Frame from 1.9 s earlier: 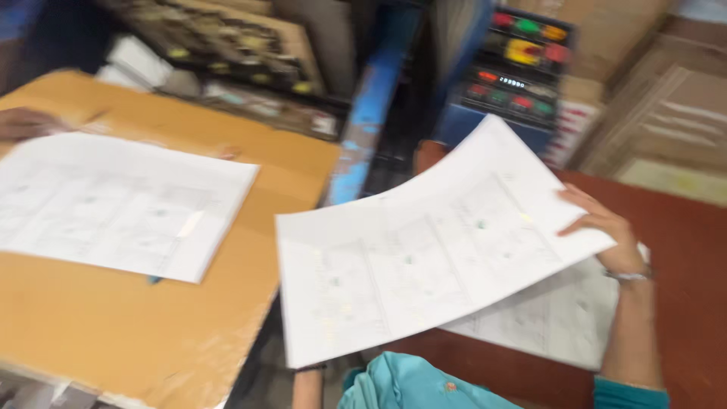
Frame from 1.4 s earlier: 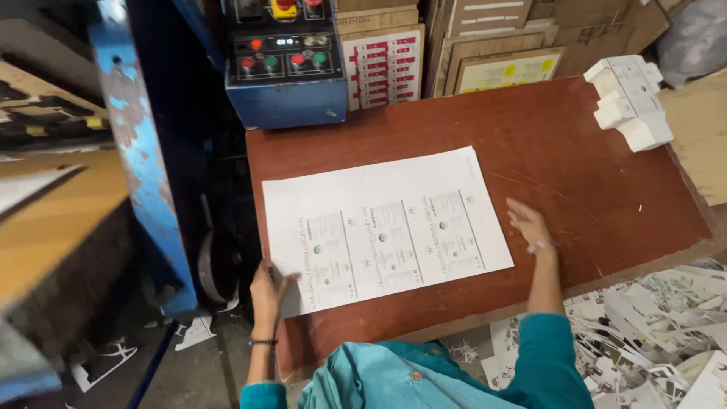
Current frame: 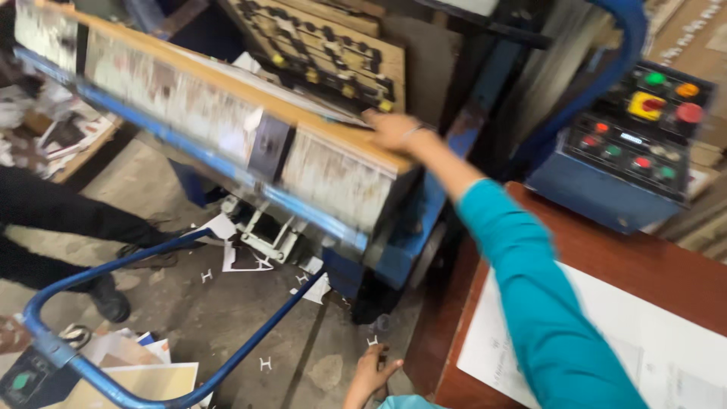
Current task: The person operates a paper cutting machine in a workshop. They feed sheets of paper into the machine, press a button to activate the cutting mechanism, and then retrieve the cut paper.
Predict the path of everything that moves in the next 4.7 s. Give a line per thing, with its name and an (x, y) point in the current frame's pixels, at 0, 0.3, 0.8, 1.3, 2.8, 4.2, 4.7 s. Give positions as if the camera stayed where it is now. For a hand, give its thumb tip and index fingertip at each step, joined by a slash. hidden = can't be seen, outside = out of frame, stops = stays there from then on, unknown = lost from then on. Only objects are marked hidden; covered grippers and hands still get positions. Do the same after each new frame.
printed white paper sheet: (273, 89) (243, 164) (651, 399) (660, 398) (626, 327) hidden hidden
printed white paper sheet: hidden hidden (276, 194) hidden (241, 158) (612, 358) (614, 342)
left hand: (404, 361)/(389, 342) (393, 345)/(398, 333) (461, 340)/(463, 332) (471, 393)/(467, 338) (425, 323)/(425, 308) (467, 361)/(465, 336) (477, 355)/(456, 316)
right hand: (374, 139)/(376, 121) (337, 211)/(321, 207) outside outside (333, 203)/(320, 201) outside (592, 213)/(580, 209)

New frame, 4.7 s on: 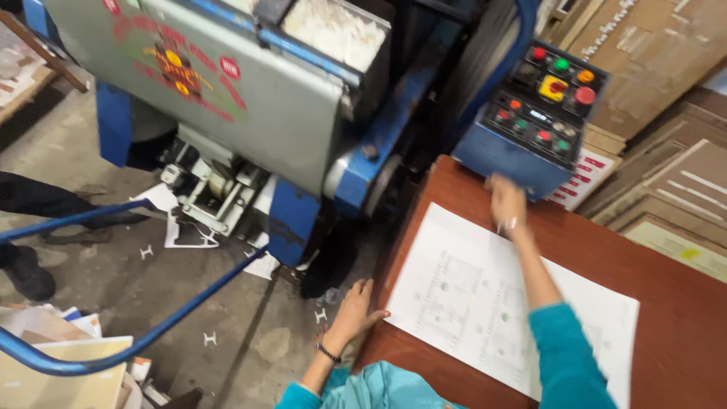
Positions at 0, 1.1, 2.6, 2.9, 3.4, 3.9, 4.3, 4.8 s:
printed white paper sheet: hidden (517, 319) (498, 270) (498, 270) (498, 270) hidden hidden hidden
printed white paper sheet: hidden (214, 147) hidden (173, 54) (431, 267) (519, 322) (515, 316) (522, 322)
printed white paper sheet: hidden hidden hidden hidden (146, 138) (146, 138) (152, 112) (160, 76)
left hand: (387, 317)/(371, 281) (374, 278)/(391, 287) (382, 288)/(369, 268) (355, 283)/(350, 274) (287, 269)/(320, 264) (400, 305)/(384, 276) (385, 321)/(390, 295) (397, 327)/(393, 287)
right hand: (494, 185)/(485, 182) (654, 385)/(646, 378) (436, 107)/(439, 94) (258, 119)/(246, 102) (562, 297)/(552, 287) (639, 392)/(649, 371) (617, 303)/(622, 291) (532, 272)/(540, 246)

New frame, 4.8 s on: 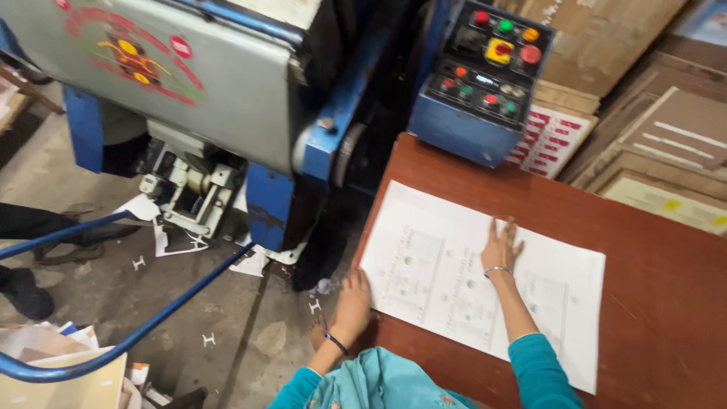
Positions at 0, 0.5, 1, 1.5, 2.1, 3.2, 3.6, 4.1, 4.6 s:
printed white paper sheet: (479, 284) (478, 239) (478, 239) hidden hidden hidden hidden hidden hidden
printed white paper sheet: (95, 87) (97, 49) (274, 211) (484, 284) (480, 278) (453, 229) (453, 229) hidden hidden
printed white paper sheet: hidden hidden (65, 165) (65, 165) hidden (92, 106) (405, 235) (491, 280) (480, 274)
left hand: (366, 305)/(358, 268) (323, 288)/(312, 274) (261, 274)/(289, 265) (374, 289)/(357, 267) (357, 301)/(355, 276) (308, 277)/(307, 265) (269, 260)/(304, 254) (368, 305)/(354, 267) (356, 299)/(356, 271)
right hand: (494, 238)/(498, 212) (239, 108)/(229, 75) (398, 222)/(385, 216) (611, 348)/(610, 331) (579, 260)/(590, 243) (193, 159)/(180, 155) (542, 252)/(530, 242) (614, 325)/(632, 309) (577, 253)/(591, 237)

